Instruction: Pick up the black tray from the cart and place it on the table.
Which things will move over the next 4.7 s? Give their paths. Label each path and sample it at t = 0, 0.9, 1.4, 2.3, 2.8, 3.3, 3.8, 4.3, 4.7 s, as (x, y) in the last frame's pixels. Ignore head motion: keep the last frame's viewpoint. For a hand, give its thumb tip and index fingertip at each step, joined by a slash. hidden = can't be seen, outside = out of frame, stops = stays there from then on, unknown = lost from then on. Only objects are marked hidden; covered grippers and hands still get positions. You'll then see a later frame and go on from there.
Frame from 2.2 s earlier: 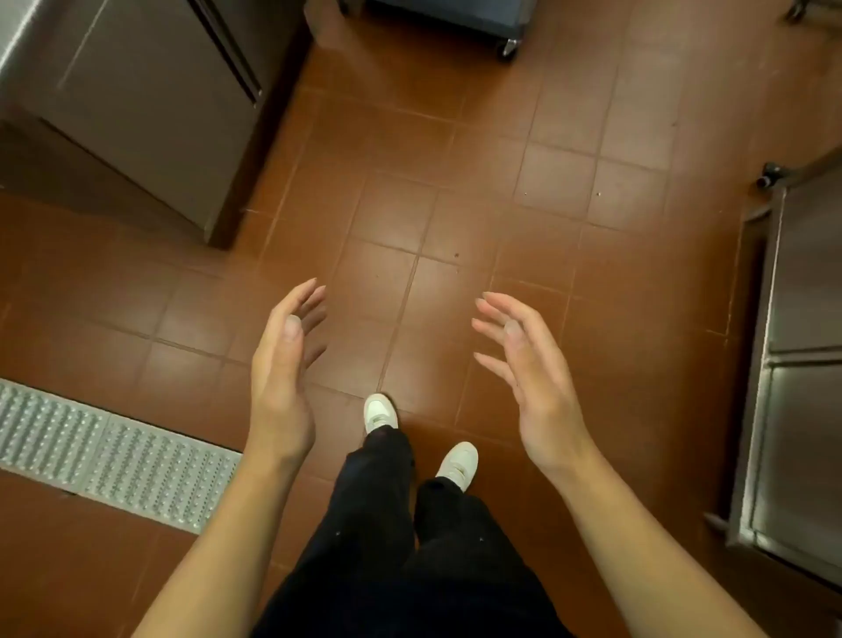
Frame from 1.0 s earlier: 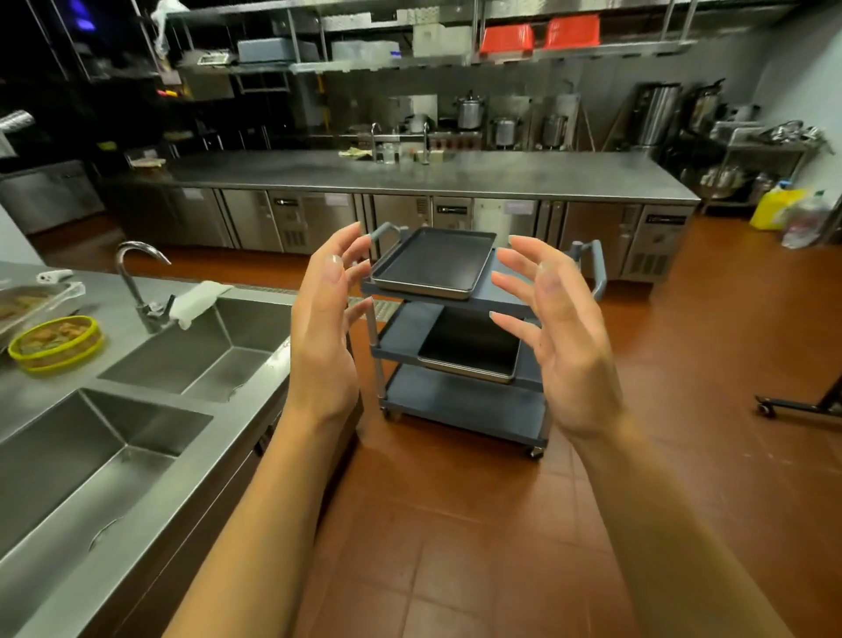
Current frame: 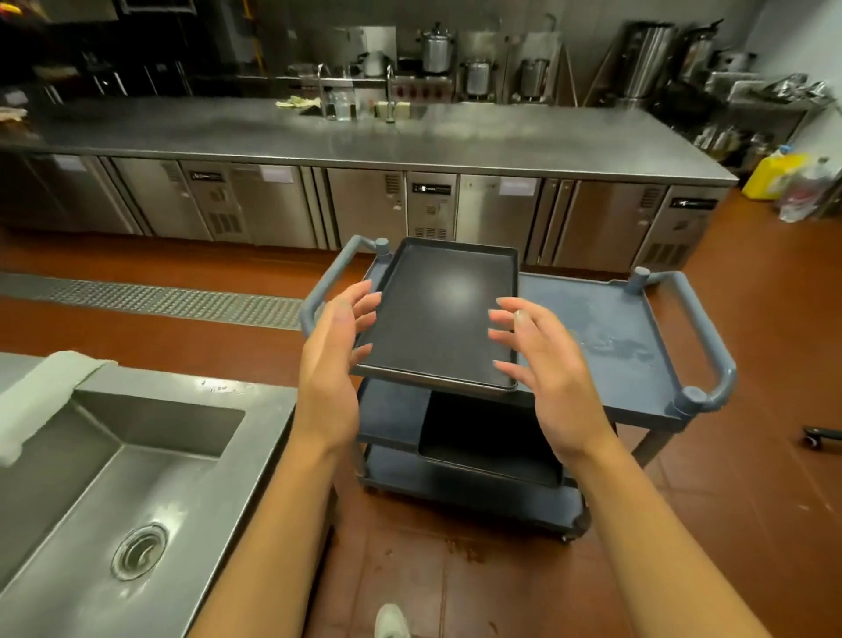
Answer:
black baking tray: (441, 312) (441, 312) (445, 305) (444, 314) (444, 311) (443, 310) (441, 306) (450, 275) (467, 278)
left hand: (340, 300)/(369, 283) (398, 287)/(395, 296) (379, 310)/(371, 301) (377, 300)/(366, 302) (375, 295)/(371, 298) (372, 289)/(369, 293) (379, 278)/(367, 284) (378, 241)/(378, 263) (392, 239)/(390, 262)
right hand: (522, 310)/(496, 297) (477, 292)/(473, 299) (503, 320)/(511, 316) (514, 325)/(526, 323) (522, 324)/(525, 319) (513, 306)/(524, 313) (516, 298)/(517, 305) (548, 265)/(525, 278) (580, 256)/(549, 280)

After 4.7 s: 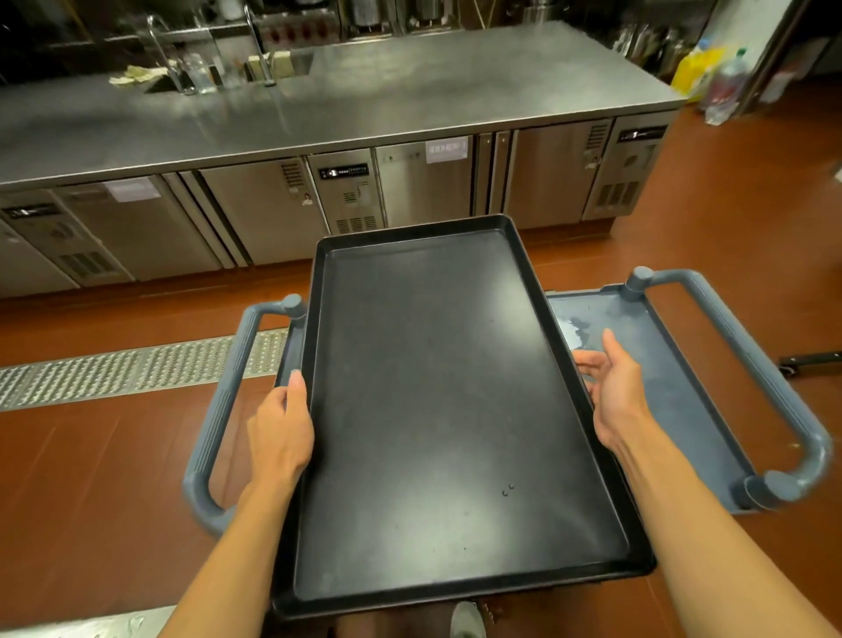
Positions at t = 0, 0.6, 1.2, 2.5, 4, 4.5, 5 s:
black baking tray: (434, 392) (573, 475) outside outside (704, 91) (634, 80) (596, 75)
left hand: (295, 371)/(301, 415) (409, 387)/(418, 412) (795, 428)/(820, 494) outside (635, 64)/(623, 101) (572, 58)/(563, 96) (541, 55)/(535, 91)
right hand: (602, 331)/(555, 362) outside/(773, 510) outside outside (786, 39)/(749, 72) (693, 43)/(672, 65) (649, 42)/(631, 63)

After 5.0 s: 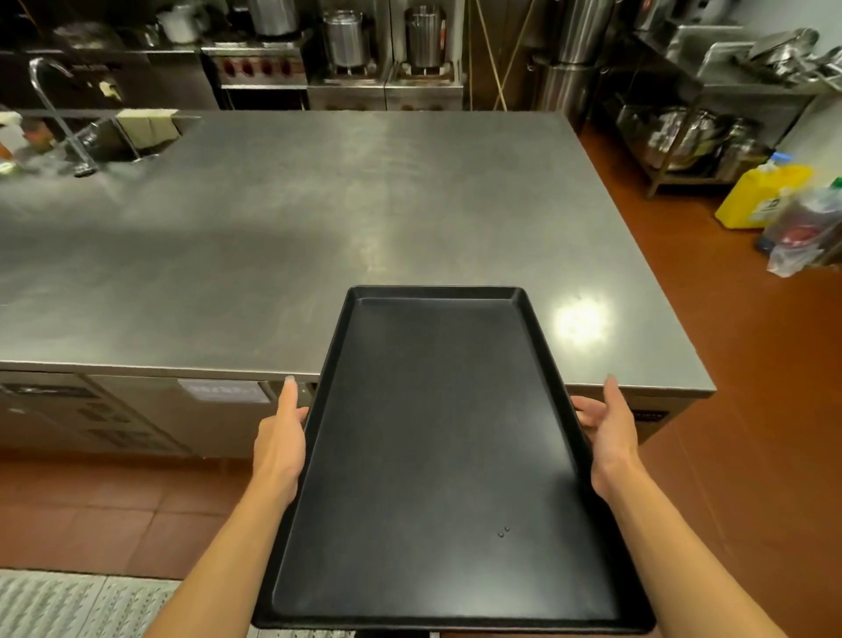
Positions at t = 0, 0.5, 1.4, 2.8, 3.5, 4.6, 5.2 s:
black baking tray: (445, 434) (440, 347) (447, 322) (442, 300) stops
left hand: (281, 380)/(315, 406) (322, 291)/(335, 320) (356, 275)/(366, 297) (359, 276)/(370, 288) (392, 344)/(378, 330) (358, 371)/(367, 366) (354, 373)/(368, 364)
right hand: (606, 376)/(558, 398) (553, 287)/(524, 306) (550, 278)/(525, 294) (524, 269)/(508, 288) (468, 354)/(481, 339) (499, 370)/(503, 377) (500, 368)/(506, 378)

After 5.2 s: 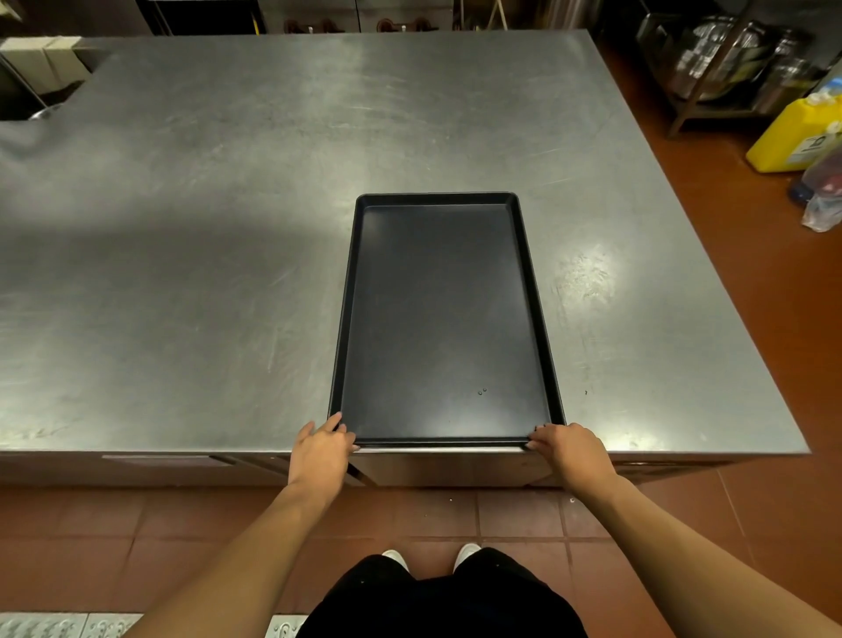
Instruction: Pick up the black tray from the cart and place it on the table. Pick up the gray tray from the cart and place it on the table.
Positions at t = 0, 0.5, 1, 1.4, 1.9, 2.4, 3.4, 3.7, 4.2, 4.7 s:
left hand: (335, 447)/(354, 427) (328, 454)/(350, 432) (367, 443)/(356, 428) (397, 403)/(366, 376) (357, 377)/(327, 359) (278, 569)/(252, 510) unknown
right hand: (530, 436)/(538, 446) (529, 438)/(537, 450) (516, 442)/(524, 433) (512, 409)/(521, 381) (532, 383)/(531, 359) (553, 564)/(551, 491) unknown

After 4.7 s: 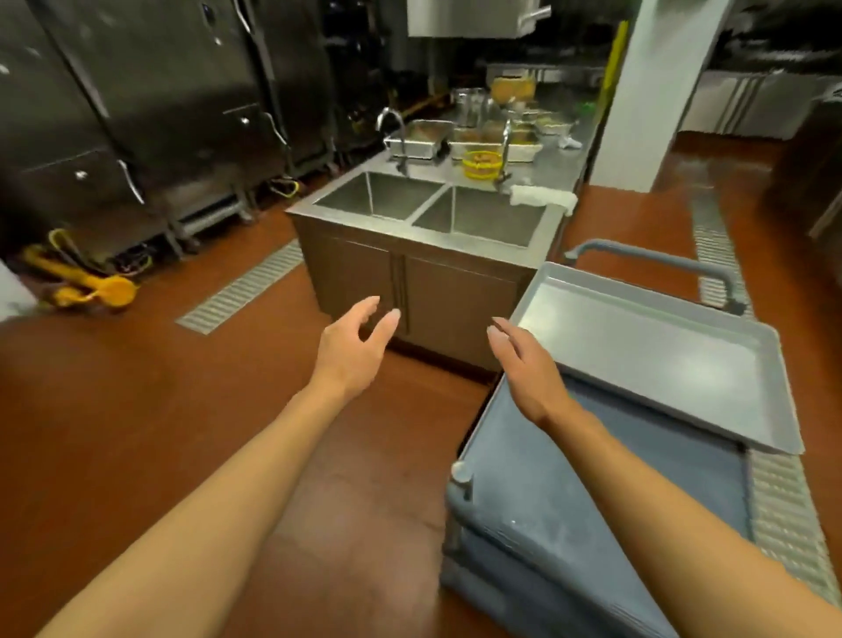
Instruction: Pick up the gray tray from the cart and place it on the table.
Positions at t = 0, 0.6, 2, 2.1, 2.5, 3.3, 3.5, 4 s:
left hand: (394, 310)/(377, 295) (137, 372)/(120, 364) (315, 171)/(314, 170) (338, 164)/(339, 163) (438, 150)/(449, 149) (574, 215)/(595, 218) (599, 238)/(620, 242) (645, 274)/(664, 281)
right hand: (491, 330)/(494, 316) (245, 346)/(256, 334) (347, 172)/(360, 175) (367, 166)/(381, 169) (453, 166)/(473, 172) (572, 253)/(597, 279) (588, 271)/(612, 297) (622, 302)/(635, 330)

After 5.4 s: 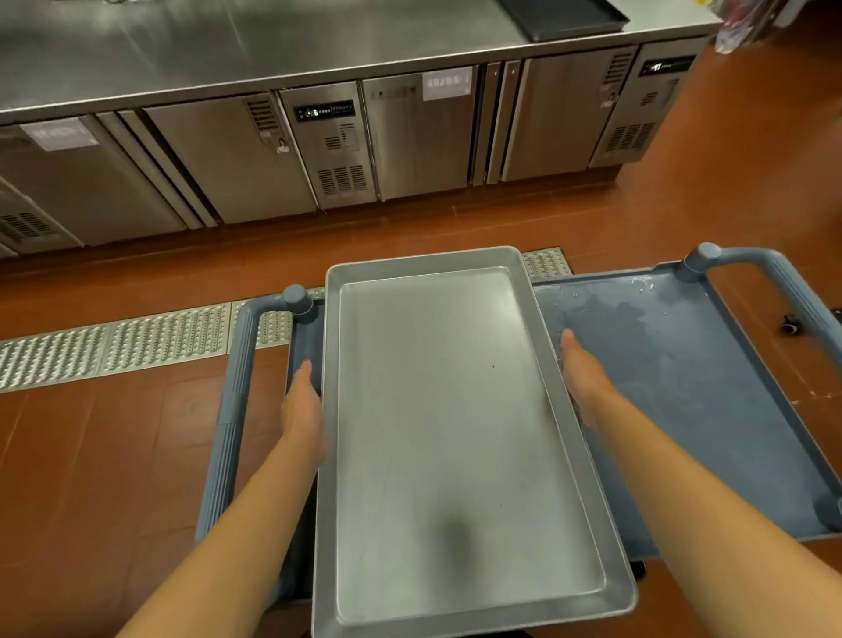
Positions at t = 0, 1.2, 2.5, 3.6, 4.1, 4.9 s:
gray baking tray: (445, 428) (469, 432) (838, 619) outside outside outside
left hand: (313, 361)/(320, 377) (313, 346)/(336, 387) (712, 353)/(666, 408) outside outside outside
right hand: (564, 329)/(561, 356) (599, 313)/(562, 365) outside outside outside outside

